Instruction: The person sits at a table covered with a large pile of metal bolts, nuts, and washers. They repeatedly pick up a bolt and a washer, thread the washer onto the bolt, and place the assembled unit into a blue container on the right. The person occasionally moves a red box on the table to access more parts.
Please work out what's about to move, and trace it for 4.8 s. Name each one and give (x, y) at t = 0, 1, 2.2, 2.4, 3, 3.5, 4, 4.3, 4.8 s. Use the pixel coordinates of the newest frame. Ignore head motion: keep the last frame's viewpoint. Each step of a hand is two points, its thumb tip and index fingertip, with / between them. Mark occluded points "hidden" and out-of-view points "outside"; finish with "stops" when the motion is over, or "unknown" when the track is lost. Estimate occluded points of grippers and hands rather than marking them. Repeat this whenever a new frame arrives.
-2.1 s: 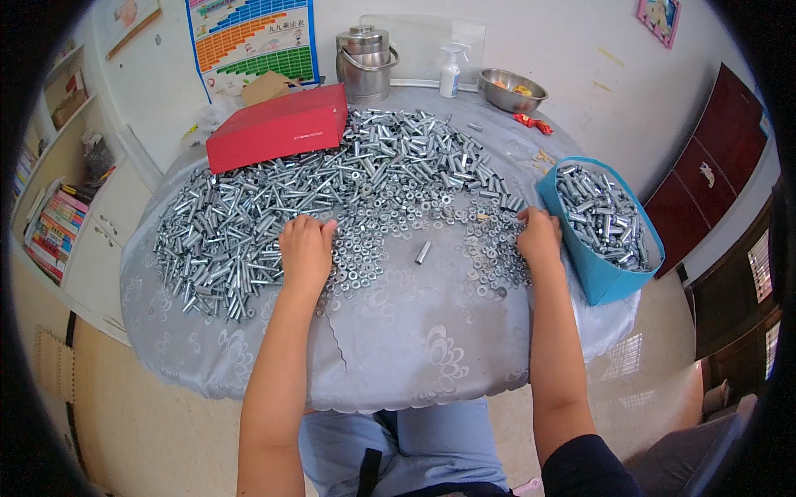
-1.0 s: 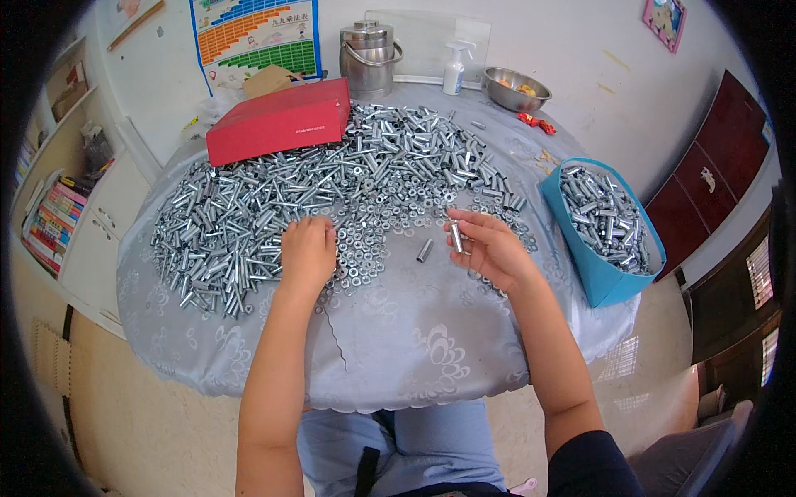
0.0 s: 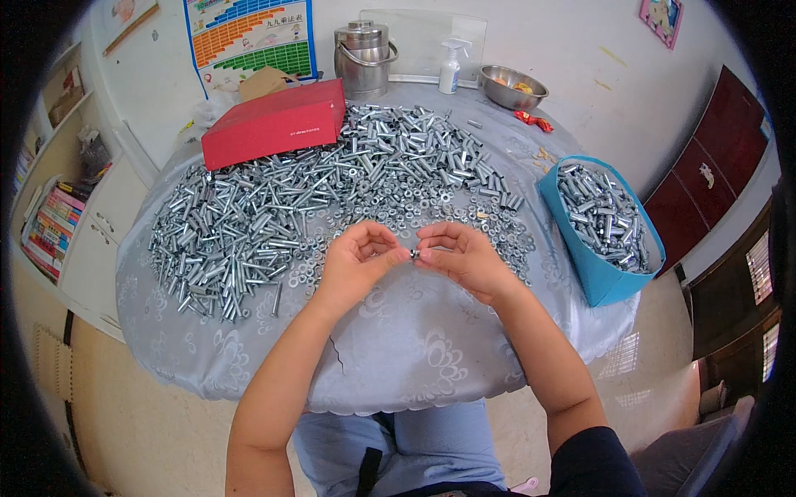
silver metal sleeve tube: (419, 253) (415, 249) (392, 253) (384, 254) (380, 249) (378, 247) (383, 249) (385, 253) (404, 265)
silver threaded bolt: (408, 253) (402, 249) (403, 249) (397, 251) (391, 246) (389, 243) (394, 247) (397, 250) (414, 264)
flat metal washer: hidden hidden hidden hidden hidden hidden (468, 271) (457, 267) (424, 263)
left hand: (400, 251)/(393, 240) (406, 256)/(398, 245) (385, 235)/(384, 273) (377, 233)/(378, 269) (373, 228)/(370, 268) (371, 227)/(363, 267) (375, 229)/(366, 270) (378, 234)/(370, 273) (395, 248)/(386, 286)
right hand: (425, 253)/(419, 236) (433, 242)/(422, 235) (451, 226)/(447, 221) (467, 245)/(465, 233) (477, 271)/(477, 255) (477, 284)/(475, 269) (475, 278)/(474, 267) (463, 273)/(463, 264) (431, 266)/(427, 258)

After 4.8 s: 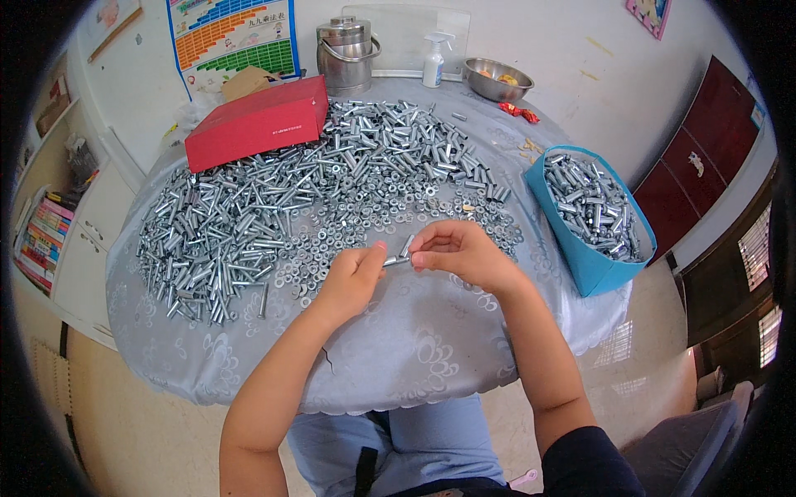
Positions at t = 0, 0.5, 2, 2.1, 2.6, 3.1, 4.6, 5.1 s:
silver metal sleeve tube: (391, 261) (389, 259) hidden hidden (375, 267) stops
silver threaded bolt: (400, 260) (399, 257) hidden hidden (385, 266) stops
left hand: (380, 244)/(373, 282) (382, 241)/(368, 274) (399, 243)/(391, 279) (400, 246)/(395, 277) (409, 266)/(408, 274) (383, 252)/(381, 270) stops
right hand: (417, 261)/(413, 252) (414, 257)/(407, 248) (399, 272)/(406, 256) (400, 274)/(410, 259) (404, 279)/(414, 262) (485, 193)/(490, 196) (481, 249)/(484, 247) (480, 235)/(481, 235)

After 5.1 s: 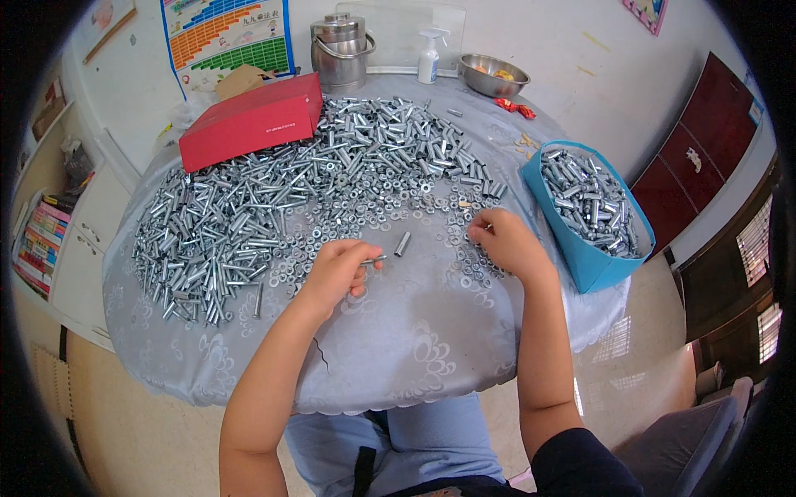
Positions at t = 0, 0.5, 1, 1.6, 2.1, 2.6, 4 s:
small spring washer: hidden hidden hidden hidden (449, 241) (391, 252) (392, 255)
right hand: (476, 231)/(478, 231) (466, 228)/(467, 230) (475, 230)/(476, 230) (461, 243)/(459, 234) (451, 239)/(456, 235) (402, 257)/(399, 248) (400, 260)/(396, 251)

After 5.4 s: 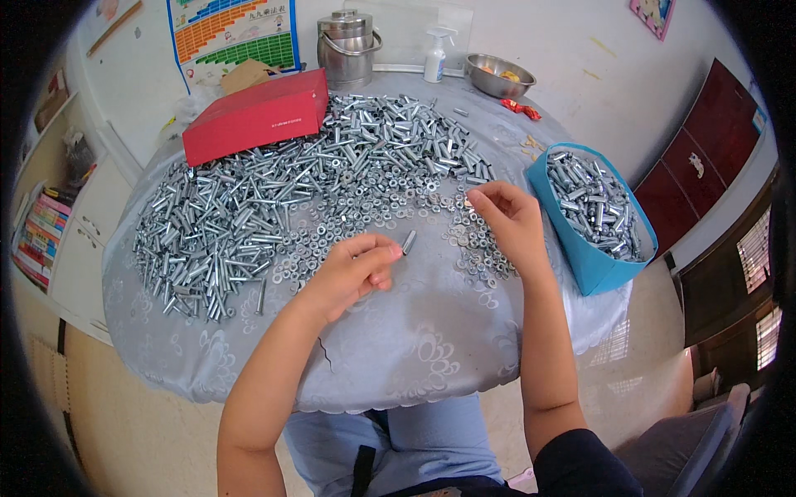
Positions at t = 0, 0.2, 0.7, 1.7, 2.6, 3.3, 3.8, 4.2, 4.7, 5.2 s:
silver threaded bolt: hidden (401, 274) (397, 264) hidden (390, 253) (398, 263) stops
small hex nut: hidden hidden hidden (439, 235) (399, 250) (403, 263) (403, 262) (403, 262) hidden hidden
left hand: (395, 247)/(399, 255) (396, 271)/(399, 275) (391, 262)/(395, 264) (392, 254)/(395, 261) (377, 229)/(391, 249) (383, 234)/(393, 253) stops
right hand: (471, 202)/(470, 199) (475, 218)/(476, 211) (479, 252)/(474, 237) (446, 247)/(446, 233) (403, 257)/(402, 244) (400, 266)/(411, 293) (397, 266)/(401, 284) (397, 269)/(403, 275) (398, 272)/(399, 272) (397, 271)/(402, 283)

